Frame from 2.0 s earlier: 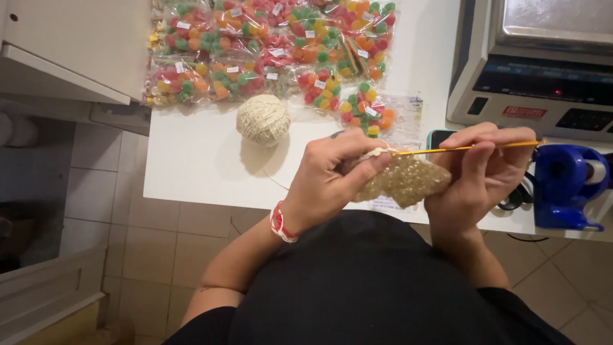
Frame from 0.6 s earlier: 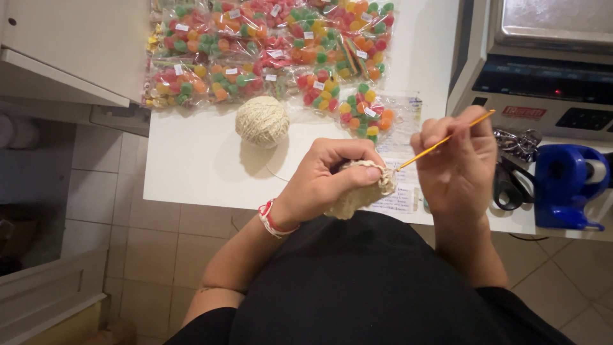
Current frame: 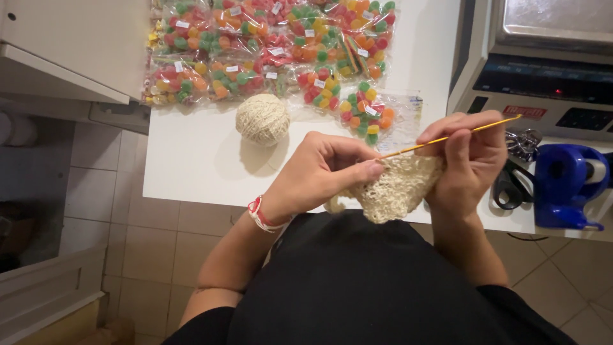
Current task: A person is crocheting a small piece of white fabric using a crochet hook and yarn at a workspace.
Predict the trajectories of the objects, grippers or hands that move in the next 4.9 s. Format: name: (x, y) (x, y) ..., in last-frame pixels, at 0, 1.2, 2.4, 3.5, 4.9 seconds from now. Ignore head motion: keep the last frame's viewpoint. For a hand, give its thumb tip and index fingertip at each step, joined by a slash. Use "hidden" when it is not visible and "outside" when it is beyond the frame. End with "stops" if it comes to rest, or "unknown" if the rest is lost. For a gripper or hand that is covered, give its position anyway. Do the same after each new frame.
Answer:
yellow-orange crochet hook: (448, 137) (416, 184) (422, 164) (448, 146) (447, 146)
cream crocheted fabric piece: (395, 187) (384, 182) (402, 177) (388, 190) (411, 184)
left hand: (382, 169)/(386, 170) (385, 167)/(389, 166) (393, 168)/(401, 151) (386, 181)/(389, 167) (388, 169)/(385, 168)
right hand: (462, 131)/(453, 132) (404, 178)/(413, 178) (420, 165)/(429, 164) (467, 142)/(456, 141) (462, 140)/(456, 152)

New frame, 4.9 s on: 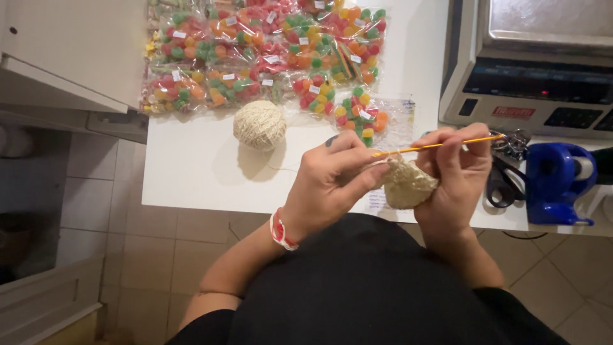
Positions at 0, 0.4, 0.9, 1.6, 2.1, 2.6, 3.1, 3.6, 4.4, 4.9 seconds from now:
yellow-orange crochet hook: (439, 146) (391, 173) (403, 133) (422, 146) (418, 183) (439, 165) (404, 194) (429, 138) (404, 143) (424, 163)
cream crocheted fabric piece: (405, 182) (369, 165) (291, 174) (353, 186) (355, 185) (357, 189) (367, 178) (333, 191) (350, 201) (354, 194)
left hand: (383, 169)/(380, 168) (360, 150)/(367, 136) (321, 170)/(332, 174) (343, 168)/(354, 164) (341, 162)/(345, 166) (342, 167)/(357, 160) (352, 154)/(346, 146) (345, 170)/(363, 168) (353, 195)/(366, 180) (337, 174)/(346, 174)
right hand: (453, 139)/(448, 151) (384, 174)/(395, 172) (415, 127)/(411, 126) (430, 139)/(427, 144) (406, 176)/(429, 182) (452, 160)/(461, 160) (398, 193)/(411, 193) (447, 134)/(443, 126) (422, 134)/(413, 136) (427, 158)/(432, 159)

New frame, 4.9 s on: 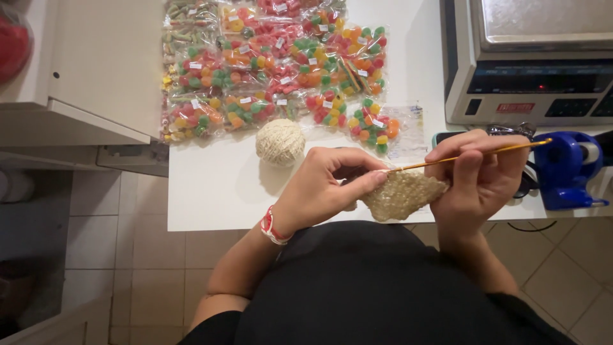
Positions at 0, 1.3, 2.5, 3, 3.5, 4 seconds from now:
yellow-orange crochet hook: (468, 156) (468, 172) (496, 157) (470, 151) (477, 155) (461, 195)
cream crocheted fabric piece: (400, 194) (399, 187) (418, 198) (387, 202) (410, 196) (404, 188)
left hand: (383, 176)/(389, 176) (382, 164)/(388, 167) (418, 178)/(427, 172) (411, 185)/(416, 193) (403, 177)/(409, 179) (387, 156)/(388, 166)
right hand: (473, 151)/(474, 153) (483, 163)/(487, 171) (518, 156)/(517, 151) (490, 142)/(478, 143) (494, 152)/(484, 152) (468, 198)/(455, 191)

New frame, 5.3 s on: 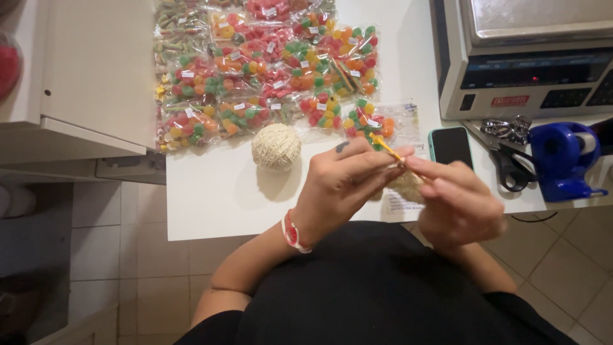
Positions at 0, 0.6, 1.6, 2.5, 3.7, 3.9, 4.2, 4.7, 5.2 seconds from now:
yellow-orange crochet hook: (430, 182) (451, 151) (453, 194) (457, 158) (448, 143) (433, 143) (424, 146) (451, 145) (473, 163)
cream crocheted fabric piece: (404, 184) (374, 205) (397, 188) (413, 185) (387, 203) (401, 200) (397, 189) (389, 191) (399, 189)
left hand: (397, 174)/(405, 147) (396, 188)/(402, 193) (380, 166)/(383, 171) (388, 164)/(394, 153) (393, 178)/(402, 187) (394, 175)/(404, 177) (395, 170)/(397, 167) (380, 176)/(385, 170) (381, 167)/(383, 176)
right hand: (429, 193)/(431, 184) (466, 139)/(459, 146) (438, 187)/(453, 188) (475, 155)/(480, 160) (467, 127)/(455, 130) (449, 128)/(435, 136) (447, 136)/(439, 139) (447, 141)/(438, 138) (456, 156)/(471, 157)

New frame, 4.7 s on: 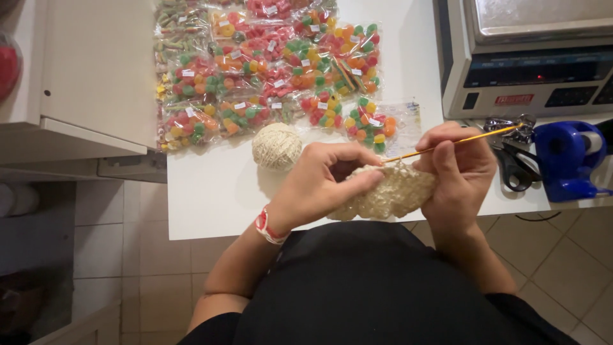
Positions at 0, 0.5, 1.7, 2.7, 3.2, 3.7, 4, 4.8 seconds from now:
yellow-orange crochet hook: (451, 144) (473, 162) (451, 152) (456, 143) (447, 146) (460, 174) (409, 182) (431, 192)
cream crocheted fabric piece: (388, 192) (398, 189) (409, 186) (393, 203) (389, 193) (391, 187) (378, 183) (393, 179)
left hand: (379, 176)/(383, 170) (379, 167)/(381, 176) (387, 170)/(397, 151) (392, 179)/(398, 190) (376, 175)/(379, 174) (372, 168)/(370, 173) (378, 170)/(379, 167) (378, 158)/(374, 144)
right hand: (447, 140)/(438, 137) (456, 156)/(471, 156) (455, 147)/(459, 149) (463, 137)/(459, 135) (450, 142)/(448, 145) (442, 163)/(457, 165) (395, 182)/(403, 178) (419, 193)/(429, 186)

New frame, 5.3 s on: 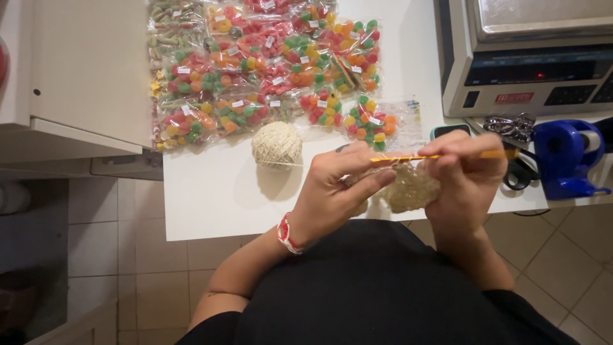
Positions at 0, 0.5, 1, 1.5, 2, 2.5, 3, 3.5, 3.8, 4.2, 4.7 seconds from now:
yellow-orange crochet hook: (442, 156) (450, 139) (420, 142) (419, 142) (318, 109) (387, 129) (406, 130) (419, 154) (409, 168) (433, 146) (513, 190)
cream crocheted fabric piece: (406, 188) (397, 197) (392, 186) (368, 183) (375, 161) (370, 167) (370, 177) (373, 175) (378, 186) (398, 188) (456, 192)
left hand: (390, 174)/(397, 165) (389, 183)/(398, 185) (382, 165)/(383, 165) (363, 145)/(373, 152) (290, 126)/(302, 136) (345, 141)/(352, 152) (357, 163)/(360, 159) (357, 164)/(361, 161) (372, 175)/(377, 169) (369, 172)/(379, 160) (437, 158)/(438, 152)
right hand: (447, 162)/(450, 155) (465, 127)/(454, 128) (432, 136)/(432, 138) (367, 195)/(368, 189) (448, 158)/(445, 148) (369, 136)/(347, 114) (398, 127)/(398, 123) (398, 147)/(410, 151) (392, 160)/(409, 169) (439, 142)/(441, 144) (502, 185)/(534, 200)

